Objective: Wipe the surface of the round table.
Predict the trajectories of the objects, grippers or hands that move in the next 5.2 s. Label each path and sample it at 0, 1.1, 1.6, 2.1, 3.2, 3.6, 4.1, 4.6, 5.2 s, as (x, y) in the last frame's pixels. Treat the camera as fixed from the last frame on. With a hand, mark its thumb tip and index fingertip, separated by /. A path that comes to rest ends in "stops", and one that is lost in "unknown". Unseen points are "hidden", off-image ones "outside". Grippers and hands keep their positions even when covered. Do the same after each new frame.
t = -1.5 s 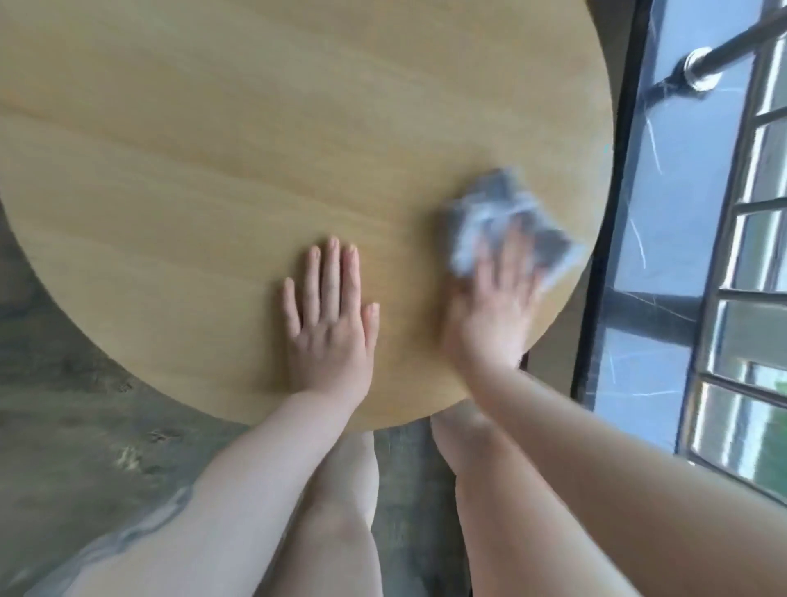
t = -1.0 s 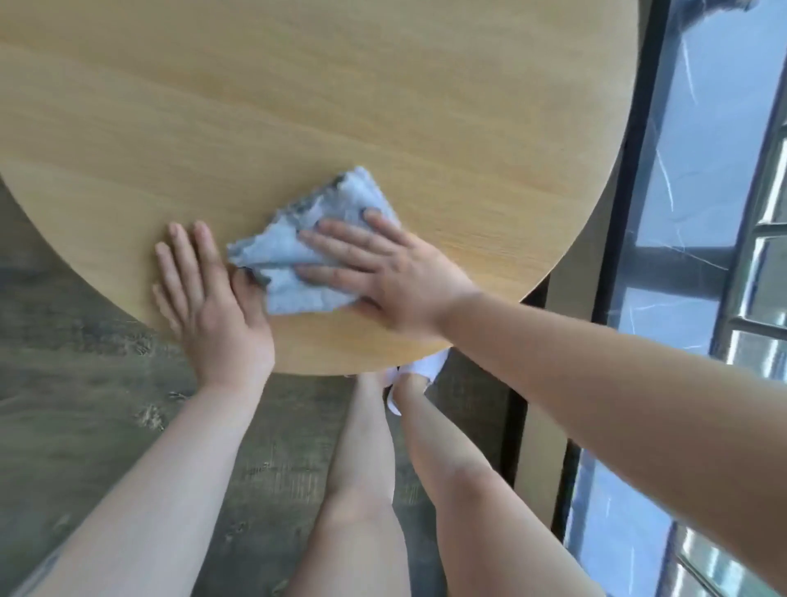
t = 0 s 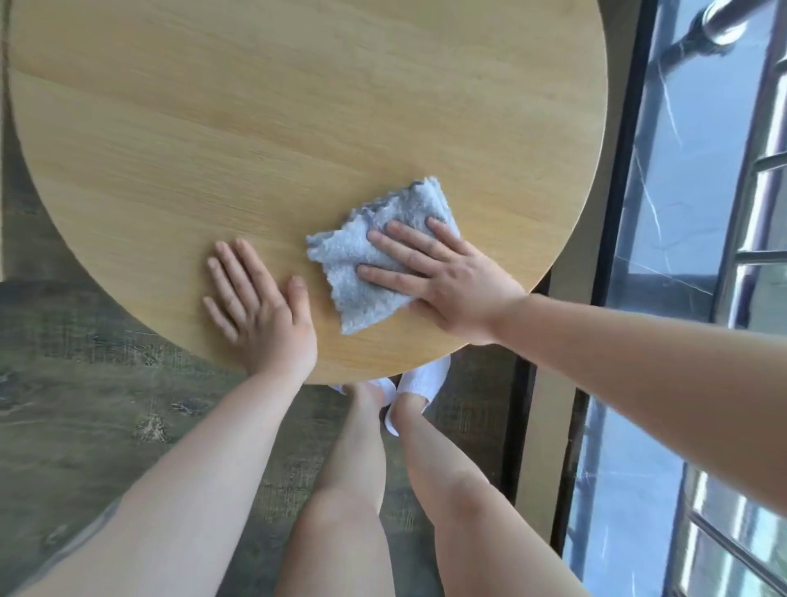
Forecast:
grey-blue cleaning cloth: (384, 252) (152, 246) (183, 7) (37, 126) (74, 13) outside outside outside outside
left hand: (291, 280)/(232, 243) (100, 273)/(86, 248) (204, 299)/(164, 252) (189, 205)/(182, 178) (166, 127)/(92, 101) (167, 122)/(93, 89) outside outside outside
right hand: (403, 299)/(364, 260) (171, 303)/(135, 267) (172, 86)/(181, 37) (82, 170)/(32, 153) (127, 59)/(64, 37) outside outside outside outside

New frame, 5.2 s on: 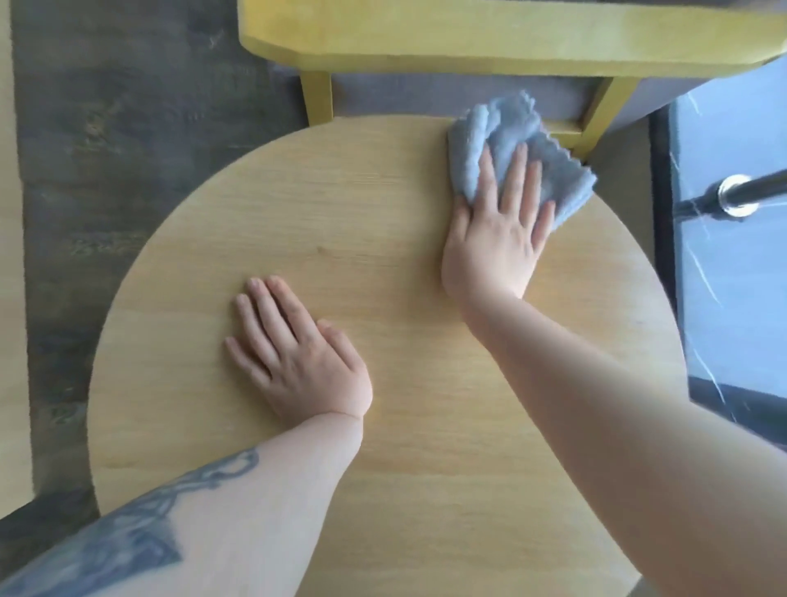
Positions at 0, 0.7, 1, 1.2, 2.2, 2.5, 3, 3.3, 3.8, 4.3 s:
grey-blue cleaning cloth: (516, 164) (649, 340) (672, 386) (477, 439) outside outside (586, 457) (589, 438) (554, 411) (264, 592)
left hand: (316, 325)/(266, 285) (317, 325)/(265, 284) (318, 326)/(263, 283) (311, 327)/(260, 280) outside/(249, 551) outside/(315, 565) (416, 553)/(388, 490) (429, 495)/(388, 447) (395, 520)/(370, 462) (196, 594)/(218, 517)
right hand: (459, 203)/(482, 148) (573, 356)/(617, 316) (595, 407)/(632, 363) (498, 480)/(465, 440) outside outside (569, 502)/(571, 449) (569, 486)/(558, 436) (490, 453)/(516, 395) outside

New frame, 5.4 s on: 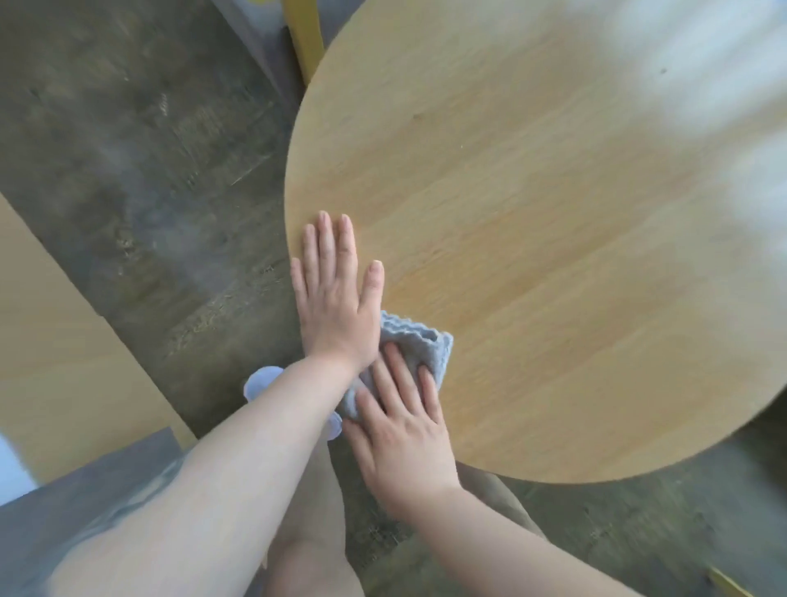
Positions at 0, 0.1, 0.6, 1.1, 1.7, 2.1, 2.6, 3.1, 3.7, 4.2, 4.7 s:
grey-blue cleaning cloth: (401, 359) (396, 385) (471, 245) (420, 87) (415, 85) outside outside outside (676, 7) (721, 280) (498, 291)
left hand: (370, 262)/(337, 213) (355, 242)/(327, 194) (328, 238)/(315, 182) (340, 344)/(360, 311) (414, 224)/(429, 213) (419, 223)/(431, 220) (409, 152)/(439, 157) (481, 49)/(520, 15) (556, 85)/(595, 37) (546, 96)/(611, 47) (456, 254)/(498, 216)
right hand: (356, 413)/(355, 370) (406, 437)/(382, 391) (426, 284)/(456, 239) (363, 128)/(390, 75) (400, 133)/(398, 82) (390, 33)/outside (412, 22)/outside outside (630, 47)/outside (658, 256)/(707, 274) (436, 302)/(486, 276)

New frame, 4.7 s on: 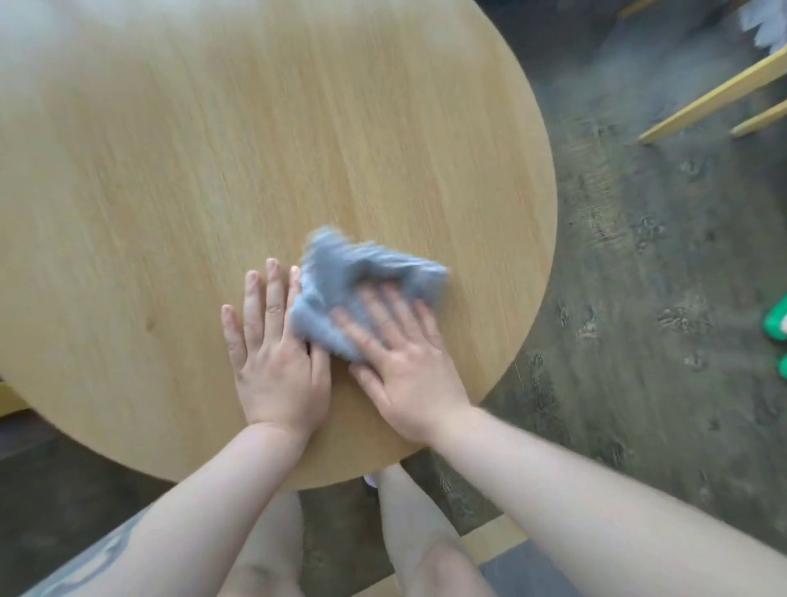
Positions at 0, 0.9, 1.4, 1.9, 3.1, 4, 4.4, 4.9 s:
grey-blue cleaning cloth: (363, 293) (392, 342) (195, 424) (286, 332) (507, 125) (425, 156) (386, 41) (309, 8)
left hand: (313, 325)/(287, 269) (214, 412)/(165, 368) (104, 351)/(77, 294) (164, 355)/(147, 283) (340, 287)/(283, 261) (414, 235)/(354, 228) (359, 171)/(303, 166) (289, 188)/(220, 180)
right hand: (356, 356)/(344, 300) (372, 408)/(368, 355) (142, 507)/(129, 448) (271, 392)/(275, 338) (489, 163)/(490, 114) (459, 184)/(405, 171) (424, 61)/(368, 46) (352, 80)/(291, 58)

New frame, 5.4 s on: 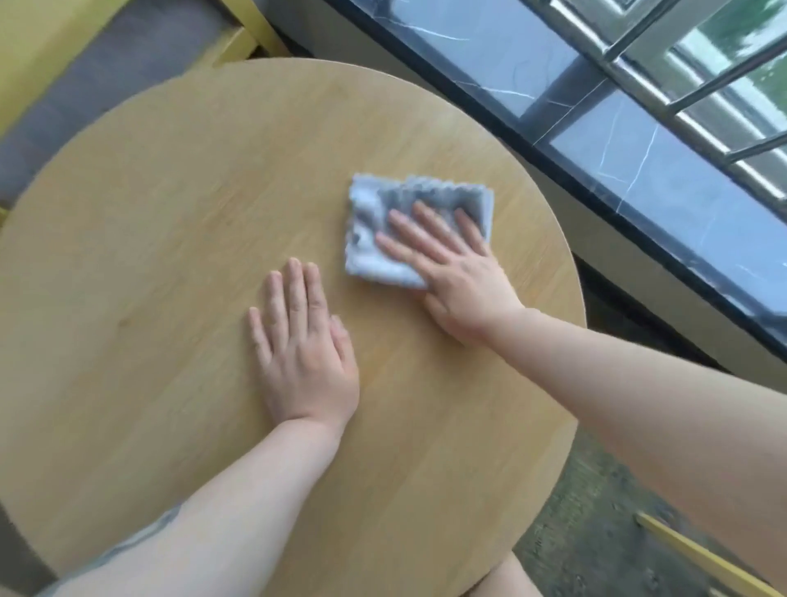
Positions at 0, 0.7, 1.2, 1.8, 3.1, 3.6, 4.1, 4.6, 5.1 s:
grey-blue cleaning cloth: (416, 230) (298, 121) (199, 59) (326, 26) (462, 342) (544, 488) (328, 537) (325, 557) (280, 554)
left hand: (330, 324)/(301, 269) (231, 303)/(166, 273) (228, 304)/(164, 291) (226, 304)/(147, 300) (299, 419)/(288, 360) (301, 418)/(289, 357) (290, 429)/(294, 362) (161, 466)/(199, 409) (171, 465)/(209, 405)
right hand: (431, 282)/(387, 233) (321, 172)/(267, 130) (208, 137)/(154, 84) (288, 61)/(281, 4) (427, 393)/(437, 331) (497, 480)/(547, 451) (275, 588)/(286, 516) (270, 584)/(311, 535) (210, 560)/(270, 531)

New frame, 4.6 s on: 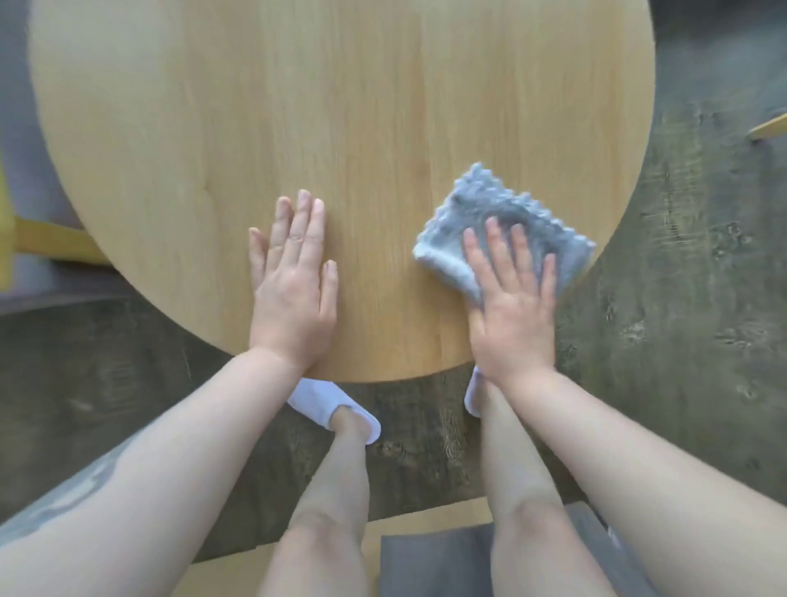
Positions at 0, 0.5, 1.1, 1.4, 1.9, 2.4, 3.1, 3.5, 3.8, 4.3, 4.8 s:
grey-blue cleaning cloth: (502, 236) (466, 249) (370, 148) (244, 197) (123, 122) (164, 162) (79, 62) (168, 143) (307, 117) (380, 104) (287, 172)
left hand: (328, 258)/(314, 195) (333, 250)/(318, 186) (294, 275)/(242, 252) (294, 275)/(241, 272) (300, 312)/(253, 345) (158, 232)/(102, 239) (142, 181)/(61, 173) (128, 186)/(65, 184) (264, 228)/(212, 215) (299, 258)/(237, 230) (226, 297)/(210, 234)
right hand: (478, 295)/(478, 230) (420, 298)/(445, 246) (394, 203)/(351, 149) (295, 229)/(224, 210) (197, 160)/(111, 138) (224, 218)/(168, 208) (149, 118)/(88, 94) (243, 184)/(189, 179) (336, 205)/(301, 164) (411, 171)/(363, 119) (266, 250)/(268, 186)

